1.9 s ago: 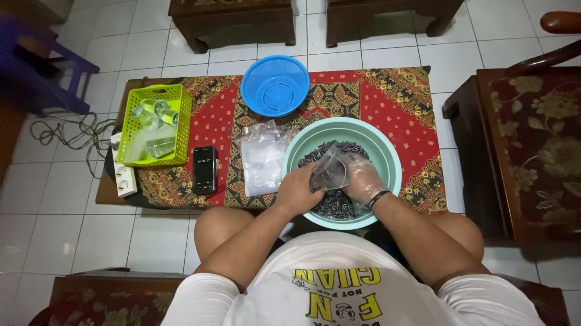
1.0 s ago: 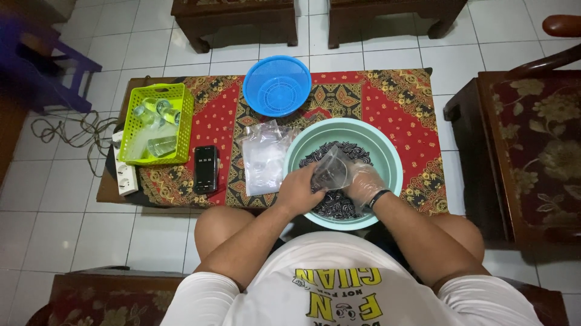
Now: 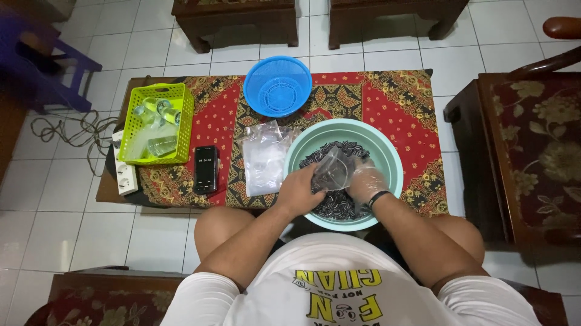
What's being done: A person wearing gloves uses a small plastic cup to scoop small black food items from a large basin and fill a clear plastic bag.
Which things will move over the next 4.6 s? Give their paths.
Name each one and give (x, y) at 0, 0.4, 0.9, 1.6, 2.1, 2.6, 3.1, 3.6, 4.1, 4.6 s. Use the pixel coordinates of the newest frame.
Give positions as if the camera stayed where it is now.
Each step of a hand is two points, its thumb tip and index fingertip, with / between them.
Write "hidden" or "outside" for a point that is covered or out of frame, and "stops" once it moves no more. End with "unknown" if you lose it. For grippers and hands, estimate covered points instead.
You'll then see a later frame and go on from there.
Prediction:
right hand: (347, 193)/(354, 163) (333, 176)/(336, 162) (346, 192)/(345, 162) (339, 190)/(336, 181) (341, 188)/(342, 183) (344, 186)/(341, 181) (330, 191)/(330, 185) (340, 184)/(340, 181) (340, 184)/(331, 173) (343, 165)/(344, 161)

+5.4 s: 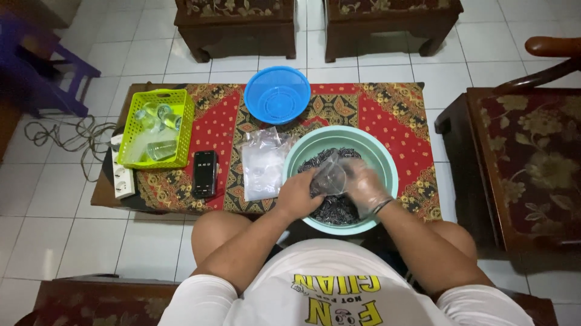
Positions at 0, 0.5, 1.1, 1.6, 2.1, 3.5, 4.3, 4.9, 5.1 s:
clear plastic bag of black snacks: (329, 177) (327, 177) (328, 177) (330, 175) (329, 174) (338, 171) (332, 179) (326, 188) (315, 179)
left hand: (324, 195)/(316, 170) (323, 195)/(316, 169) (324, 195)/(316, 170) (323, 194)/(317, 170) (324, 194)/(315, 169) (302, 169)/(318, 170) (307, 177)/(305, 168) (347, 216)/(320, 166) (337, 191)/(310, 163)
right hand: (330, 176)/(335, 167) (338, 191)/(340, 186) (336, 199)/(339, 196) (362, 161)/(358, 158) (346, 170)/(345, 164) (370, 178)/(365, 183) (358, 191)/(352, 199) (330, 204)/(330, 202) (329, 214)/(338, 179)

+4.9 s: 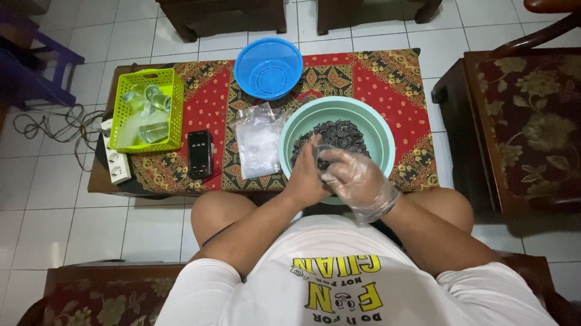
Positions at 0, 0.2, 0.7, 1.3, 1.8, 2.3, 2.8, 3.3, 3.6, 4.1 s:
clear plastic bag of black snacks: (322, 158) (311, 150) (320, 153) (304, 136) (313, 147) stops
left hand: (345, 185)/(316, 137) (334, 162)/(305, 135) (340, 164)/(317, 141) (321, 157)/(298, 134) (316, 162)/(303, 134) stops
right hand: (326, 171)/(327, 170) (326, 181)/(334, 145) (304, 196)/(314, 145) (317, 178)/(315, 149) (333, 157)/(335, 153) (331, 158)/(331, 153) (333, 160)/(332, 153) (335, 154)/(331, 151) stops

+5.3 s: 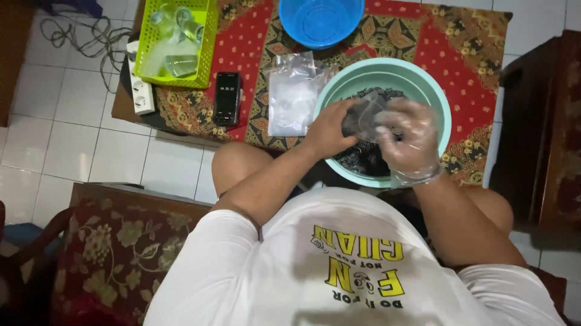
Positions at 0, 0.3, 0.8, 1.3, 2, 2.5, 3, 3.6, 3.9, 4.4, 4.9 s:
clear plastic bag of black snacks: (365, 118) (366, 115) (353, 108) (348, 106) (355, 101) (357, 104) (364, 110) stops
left hand: (362, 137)/(359, 99) (363, 135)/(360, 96) (354, 127)/(341, 93) (352, 125)/(338, 93) (360, 124)/(344, 90) (359, 121)/(346, 92) (365, 127)/(354, 95) (365, 130)/(356, 96) (364, 129)/(356, 96) stops
right hand: (380, 123)/(378, 119) (364, 164)/(369, 166) (383, 121)/(390, 117) (350, 123)/(356, 116) (380, 102)/(387, 105) (378, 135)/(393, 119) (382, 122)/(386, 112) (381, 120)/(384, 110) (388, 109)/(389, 104) (378, 112)/(381, 113) (363, 165)/(370, 131)

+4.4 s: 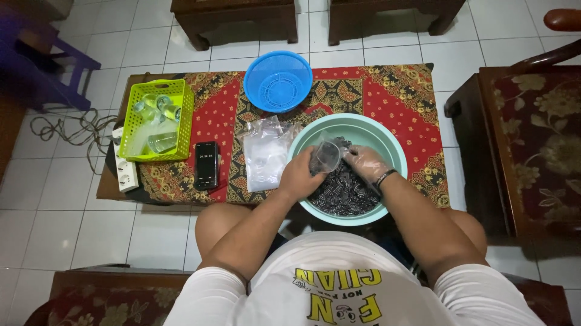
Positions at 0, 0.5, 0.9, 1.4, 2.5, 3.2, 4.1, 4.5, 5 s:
right hand: (339, 157)/(344, 158) (337, 206)/(337, 174) (346, 172)/(348, 153) (349, 170)/(347, 160) (346, 166)/(344, 160) (348, 167)/(344, 160) (354, 141)/(355, 140) (343, 160)/(341, 146) (322, 204)/(321, 178)

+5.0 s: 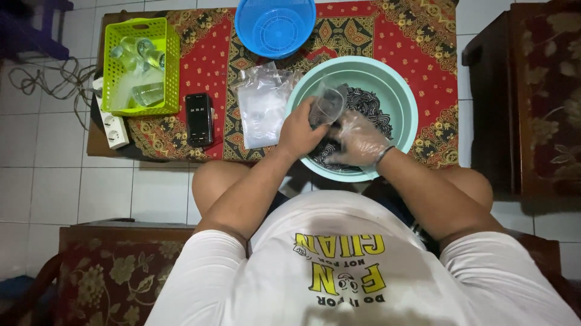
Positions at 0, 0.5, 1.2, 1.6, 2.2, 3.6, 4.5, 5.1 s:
clear plastic bag of black snacks: (327, 106) (327, 105) (326, 107) (326, 108) (328, 106) (355, 111) (315, 127) (314, 130)
left hand: (329, 124)/(316, 96) (330, 124)/(316, 96) (331, 126)/(316, 98) (331, 125)/(316, 98) (331, 126)/(316, 98) (341, 147)/(313, 113) (328, 146)/(308, 114) (321, 147)/(307, 116)
right hand: (322, 161)/(321, 132) (352, 127)/(367, 97) (347, 120)/(347, 117) (345, 126)/(344, 119) (361, 99)/(362, 97) (407, 113)/(405, 112) (358, 117)/(358, 117) (351, 136)/(355, 133)

